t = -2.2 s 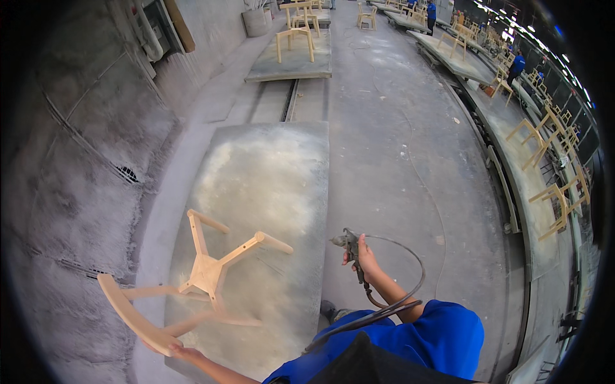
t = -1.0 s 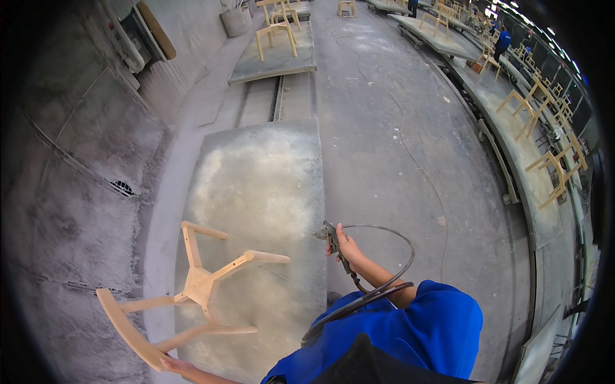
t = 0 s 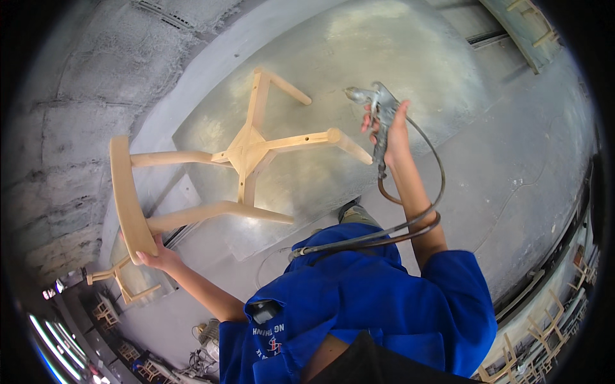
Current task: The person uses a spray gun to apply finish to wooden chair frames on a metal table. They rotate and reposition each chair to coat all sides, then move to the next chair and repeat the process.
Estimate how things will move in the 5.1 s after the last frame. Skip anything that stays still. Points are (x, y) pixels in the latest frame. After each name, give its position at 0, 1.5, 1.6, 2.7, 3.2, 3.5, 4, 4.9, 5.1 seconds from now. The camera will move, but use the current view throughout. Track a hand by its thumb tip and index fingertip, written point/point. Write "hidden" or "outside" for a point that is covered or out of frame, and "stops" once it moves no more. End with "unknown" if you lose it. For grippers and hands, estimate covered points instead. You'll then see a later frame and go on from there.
wooden chair frame: (246, 150) (241, 144) (240, 143) (246, 138) (239, 155) (239, 155) (243, 150) (234, 189) (231, 184)
metal spray gun with hose: (381, 108) (403, 244) (395, 243) (263, 237) (329, 255) (332, 248) (285, 195) (226, 189) (254, 196)
left hand: (138, 252)/(125, 235) (108, 155)/(100, 155) (108, 154)/(100, 155) (96, 166)/(101, 155) (98, 182)/(105, 166) (100, 182)/(107, 166) (99, 186)/(105, 170) (122, 224)/(122, 207) (121, 220)/(120, 203)
right hand: (407, 102)/(369, 111) (416, 250)/(398, 245) (406, 250)/(389, 246) (294, 243)/(254, 233) (341, 249)/(325, 261) (340, 240)/(329, 254) (289, 192)/(283, 201) (237, 178)/(221, 191) (264, 185)/(249, 198)

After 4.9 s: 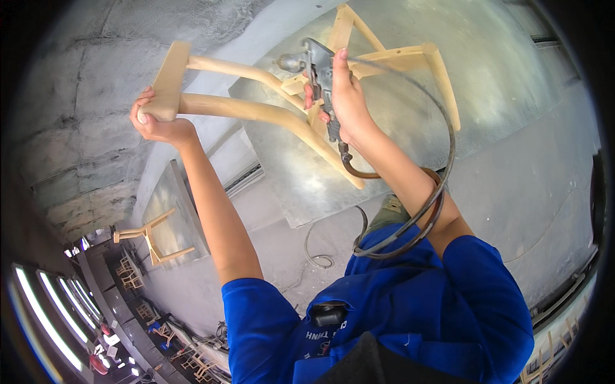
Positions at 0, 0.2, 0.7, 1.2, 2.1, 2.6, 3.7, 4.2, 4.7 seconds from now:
wooden chair frame: (322, 82) (316, 78) (326, 73) (375, 81) (416, 81) (342, 55) (302, 58) (307, 53) (309, 52)
metal spray gun with hose: (319, 69) (348, 96) (501, 144) (529, 210) (510, 102) (480, 115) (370, 120) (372, 122) (400, 81)
left hand: (141, 115)/(147, 97) (141, 114)/(145, 96) (261, 150)/(225, 120) (260, 179)/(196, 155) (325, 23)/outside (351, 125)/(314, 115) (350, 131)/(330, 131) (346, 131)/(325, 129) (343, 134)/(323, 131)
right hand: (344, 49)/(306, 79) (370, 78)/(337, 102) (536, 151)/(488, 137) (564, 233)/(511, 207) (528, 109)/(498, 103) (492, 113)/(473, 118) (378, 114)/(366, 129) (383, 124)/(371, 134) (399, 85)/(394, 89)

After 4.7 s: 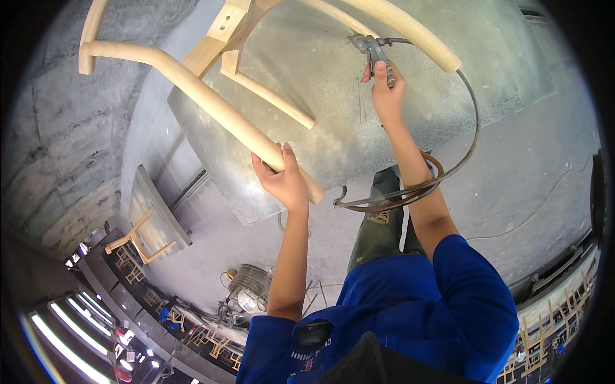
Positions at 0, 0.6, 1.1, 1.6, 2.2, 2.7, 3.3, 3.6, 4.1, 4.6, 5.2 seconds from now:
wooden chair frame: (226, 29) (229, 25) (232, 23) (243, 45) (276, 55) (272, 81) (285, 67) (312, 82) (295, 33) (297, 7) (297, 7)
metal spray gun with hose: (375, 52) (329, 102) (362, 154) (432, 125) (203, 170) (101, 344) hidden (545, 178) (492, 263) hidden (482, 187)
left hand: (287, 147)/(260, 144) (290, 147)/(261, 145) (292, 145)/(265, 143) (328, 168)/(301, 163) (358, 187)/(337, 176) (360, 184)/(343, 177) (369, 192)/(352, 183) (374, 196)/(365, 193) (326, 119)/(320, 115) (331, 214)/(335, 221) (303, 311)/(307, 299)
right hand: (372, 61)/(365, 64) (325, 132)/(335, 97) (371, 190)/(372, 147) (437, 144)/(424, 158) (283, 325)/(286, 120) (139, 375)/(121, 321) unknown

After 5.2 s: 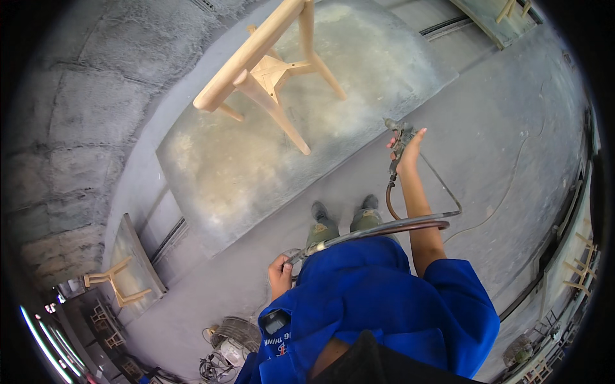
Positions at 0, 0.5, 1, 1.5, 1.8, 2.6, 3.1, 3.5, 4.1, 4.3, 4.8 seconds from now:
wooden chair frame: (267, 73) (267, 73) (267, 73) (267, 73) (267, 73) (267, 73) (261, 81) (266, 108) (287, 68) stops
metal spray gun with hose: (401, 139) (377, 151) (351, 183) (360, 194) (274, 201) (362, 182) (357, 210) (379, 164) (408, 79) (444, 79) (400, 107)
left hand: (284, 264)/(290, 270) (279, 267)/(274, 269) (251, 255)/(250, 260) (263, 229)/(264, 228) (263, 235)/(269, 227) (241, 213)/(250, 196) (200, 130)/(202, 119) (290, 143)/(272, 144) (321, 134)/(319, 131) (322, 198)/(327, 195) (320, 205)/(318, 199)
right hand: (426, 129)/(396, 132) (405, 146)/(367, 145) (368, 173)/(348, 179) (406, 205)/(347, 184) (278, 247)/(288, 190) (387, 199)/(360, 175) (367, 214)/(354, 216) (391, 171)/(374, 173) (436, 104)/(415, 85) (490, 98)/(427, 75) (418, 101)/(394, 108)

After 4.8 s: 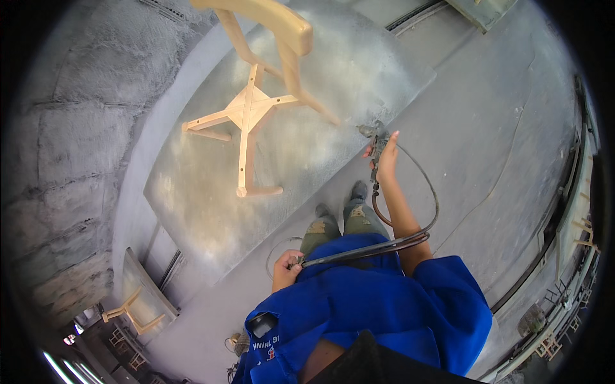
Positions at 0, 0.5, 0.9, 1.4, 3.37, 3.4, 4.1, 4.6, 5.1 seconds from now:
wooden chair frame: (248, 108) (248, 108) (248, 108) (248, 108) (241, 131) (242, 133) (275, 118) (254, 95) (254, 95)
metal spray gun with hose: (378, 140) (372, 162) (349, 182) (324, 203) (351, 198) (352, 199) (403, 202) (428, 153) (400, 149)
left hand: (302, 266)/(301, 254) (308, 268)/(306, 240) (300, 273)/(304, 253) (294, 273)/(299, 254) (240, 194)/(248, 201) (243, 198)/(251, 204) (331, 139)/(341, 146) (303, 116)/(295, 118) (303, 228)/(308, 231)
right hand: (398, 132)/(372, 141) (398, 155)/(363, 156) (377, 175)/(340, 178) (344, 189)/(315, 204) (365, 197)/(347, 205) (364, 198)/(347, 205) (422, 206)/(398, 199) (455, 156)/(416, 146) (418, 146)/(395, 148)

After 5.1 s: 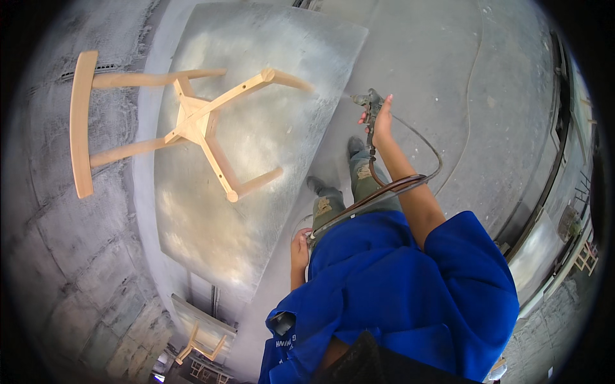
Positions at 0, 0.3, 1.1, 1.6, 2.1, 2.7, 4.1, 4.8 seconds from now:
metal spray gun with hose: (372, 106) (361, 132) (303, 181) (291, 211) (313, 184) (259, 146) (355, 125) (266, 63)
left hand: (301, 233)/(310, 232) (274, 253)/(283, 248) (275, 272)/(285, 268) (279, 268)/(285, 265) (286, 249)/(292, 248) (267, 242)/(274, 247) (289, 222)/(280, 216) (282, 199)/(266, 191)
right hand: (392, 95)/(366, 106) (387, 124)/(354, 129) (324, 167)/(294, 181) (313, 199)/(287, 211) (323, 164)/(309, 180) (272, 131)/(249, 146) (352, 116)/(351, 121) (257, 52)/(263, 64)

